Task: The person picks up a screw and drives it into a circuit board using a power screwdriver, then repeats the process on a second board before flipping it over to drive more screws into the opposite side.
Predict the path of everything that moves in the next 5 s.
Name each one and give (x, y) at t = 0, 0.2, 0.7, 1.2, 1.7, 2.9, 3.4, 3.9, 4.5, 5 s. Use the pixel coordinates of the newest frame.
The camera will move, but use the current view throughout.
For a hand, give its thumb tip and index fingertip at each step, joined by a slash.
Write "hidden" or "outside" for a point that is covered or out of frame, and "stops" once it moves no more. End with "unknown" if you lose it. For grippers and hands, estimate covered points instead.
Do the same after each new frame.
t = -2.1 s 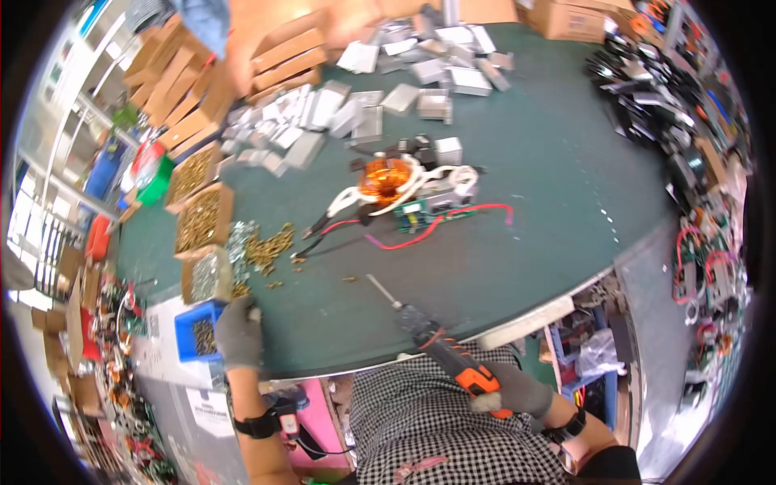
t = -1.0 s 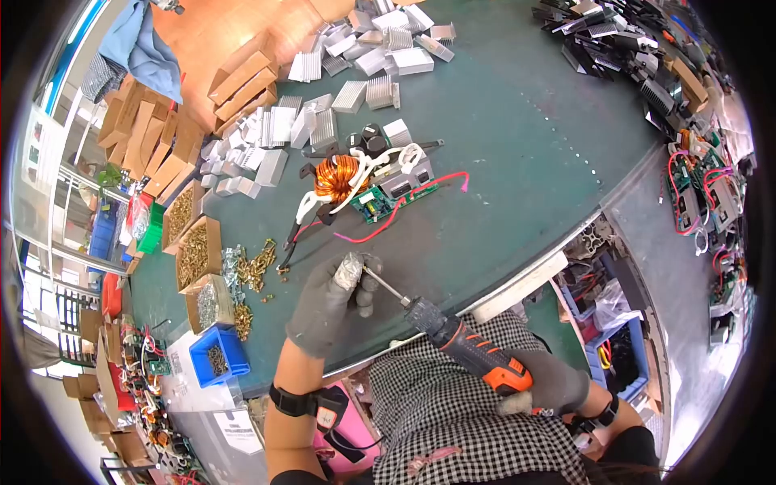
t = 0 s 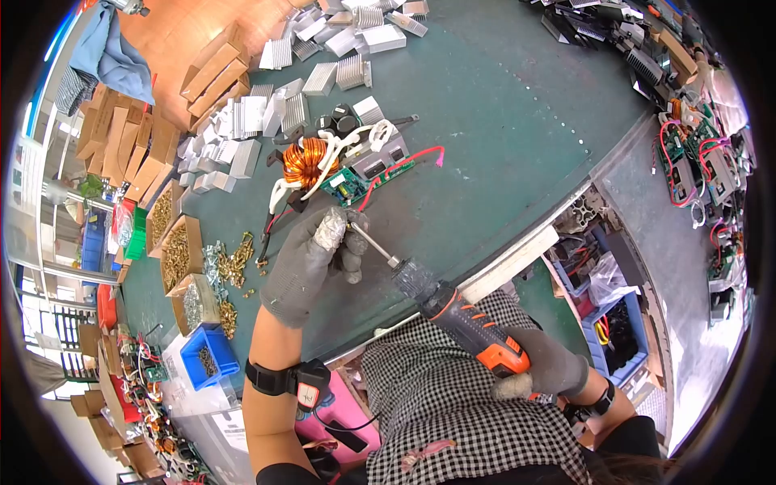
orange and black power screwdriver: (457, 318) (457, 318) (454, 317) (446, 275) (443, 268) (435, 265) (434, 266) (433, 268) (434, 264) (449, 284)
circuit board with copper coil: (333, 161) (333, 161) (333, 161) (359, 154) (365, 152) (364, 152) (363, 151) (364, 153) (365, 153) (366, 159)
small brass screw: (350, 223) (348, 223) (352, 225) (384, 179) (380, 173) (382, 169) hidden hidden hidden hidden
left hand: (337, 214)/(362, 227) (336, 213)/(363, 228) (352, 213)/(360, 233) (357, 174)/(354, 126) (357, 167)/(356, 136) (360, 164)/(358, 134) (361, 165)/(357, 137) (359, 168)/(357, 134) stops
right hand: (489, 397)/(489, 355) (488, 396)/(491, 354) (488, 390)/(489, 371) (464, 339)/(461, 340) (461, 330)/(457, 331) (446, 327)/(444, 324) (443, 330)/(443, 322) (441, 333)/(438, 319) (443, 331)/(444, 319) (465, 358)/(465, 333)

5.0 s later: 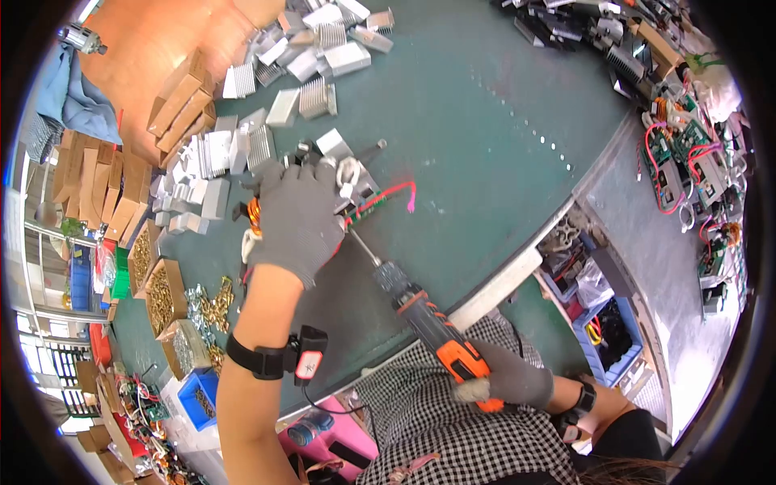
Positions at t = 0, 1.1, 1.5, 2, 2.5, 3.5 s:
orange and black power screwdriver: (429, 324) (448, 332) (454, 333) (436, 352) (415, 378) hidden
circuit board with copper coil: (336, 194) (327, 189) (309, 200) stops
left hand: (331, 216)/(323, 173) (325, 214)/(322, 175) (216, 340)/(211, 330) (238, 341)/(230, 337) (275, 345)/(267, 334) unknown
right hand: (450, 397)/(450, 368) (476, 396)/(472, 378) (474, 394)/(470, 364) (467, 415)/(465, 372) (451, 437)/(455, 387) unknown

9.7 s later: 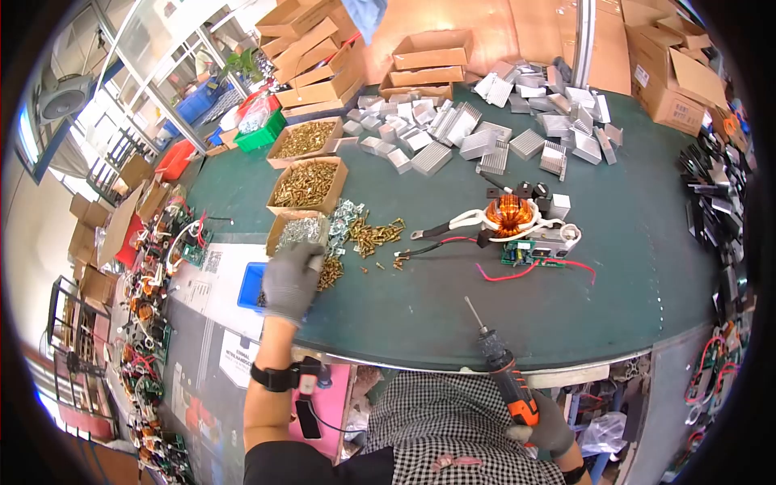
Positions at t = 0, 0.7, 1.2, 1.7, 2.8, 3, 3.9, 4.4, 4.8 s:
orange and black power screwdriver: (509, 380) (489, 384) (487, 384) (492, 385) (492, 382) (491, 380) (489, 386) (485, 384) (480, 384)
left hand: (320, 257)/(318, 252) (336, 285)/(339, 274) (390, 297)/(390, 287) (440, 291)/(447, 298) (435, 291)/(441, 295) (431, 297)/(432, 299) (431, 307)/(434, 300) (382, 271)/(380, 258) (406, 295)/(414, 289)
right hand: (504, 434)/(518, 400) (494, 440)/(507, 407) (492, 442)/(504, 408) (496, 440)/(508, 408) (496, 433)/(512, 401) (495, 435)/(516, 401) (494, 442)/(502, 411) (490, 438)/(498, 411) (487, 441)/(498, 410)

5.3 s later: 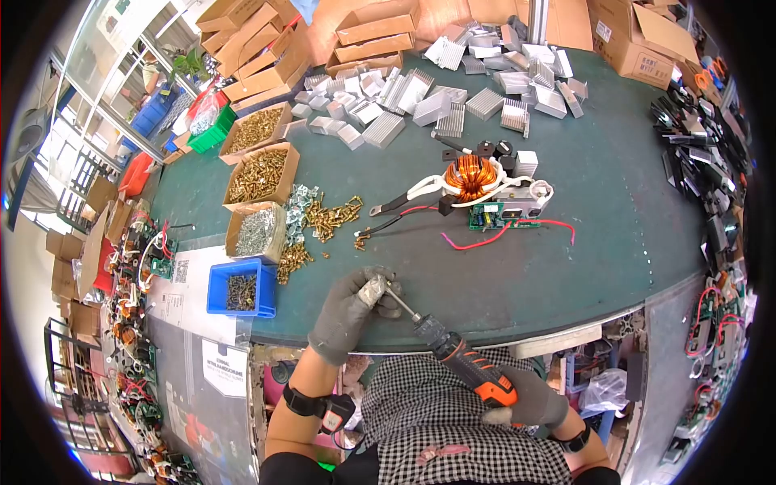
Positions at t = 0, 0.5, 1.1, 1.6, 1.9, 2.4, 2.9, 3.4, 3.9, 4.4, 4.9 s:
orange and black power screwdriver: (464, 361) (468, 361) (468, 365) (477, 360) (482, 365) (504, 366) (507, 363) (549, 334) (549, 322) (554, 318) (556, 316)
circuit board with copper coil: (492, 188) (492, 188) (492, 188) (492, 188) (492, 188) (492, 188) (492, 188) (515, 199) (517, 193) stops
small brass screw: (383, 284) (385, 282) (378, 273) (400, 272) (400, 272) (446, 262) (468, 264) (545, 224) hidden hidden hidden
left hand: (381, 279)/(391, 277) (383, 279)/(388, 275) (376, 281)/(377, 268) (310, 237)/(305, 231) (336, 249)/(338, 237) (440, 261)/(442, 251) (460, 267)/(460, 254) (528, 212)/(543, 181) (525, 211)/(541, 182) stops
right hand: (480, 420)/(491, 389) (482, 419)/(491, 386) (487, 423)/(488, 393) (491, 424)/(496, 392) (493, 425)/(500, 394) (506, 424)/(517, 397) (510, 423)/(519, 395) (549, 387)/(530, 378) (562, 367)/(526, 372) (570, 364)/(531, 371) (566, 364)/(534, 366)

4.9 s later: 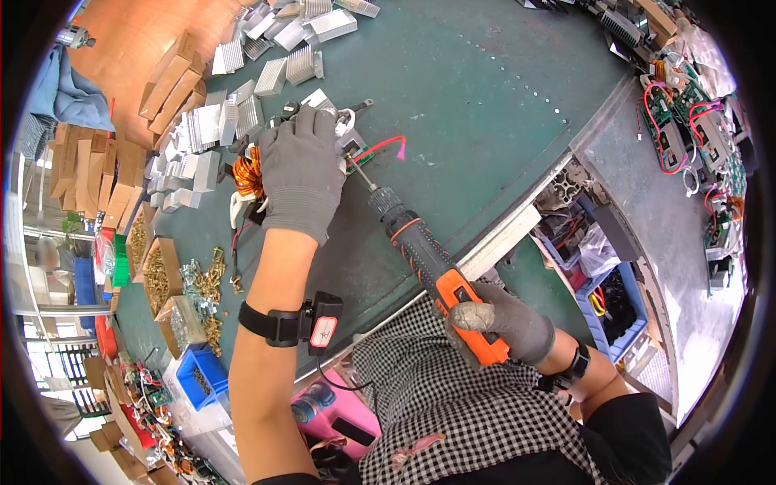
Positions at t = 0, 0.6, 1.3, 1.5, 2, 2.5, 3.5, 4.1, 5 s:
orange and black power screwdriver: (424, 255) (434, 267) (407, 255) (405, 259) (403, 262) (399, 262) (398, 267) (429, 279) (486, 60)
circuit board with copper coil: (327, 143) (305, 159) (311, 158) (313, 158) (313, 158) (311, 158) (314, 158) (314, 159) (298, 160)
left hand: (333, 159)/(321, 122) (312, 195)/(290, 124) (314, 191)/(301, 132) (313, 188)/(302, 132) (312, 186)/(303, 131) (310, 181)/(305, 127) (312, 186)/(304, 132) (313, 190)/(301, 126) (275, 209)/(229, 147)
right hand: (462, 313)/(444, 318) (464, 338)/(457, 322) (453, 314)/(432, 319) (460, 306)/(421, 327) (432, 331)/(424, 319) (423, 337)/(422, 321) (412, 336)/(411, 326) (442, 360)/(451, 338) (303, 111)/(301, 92)

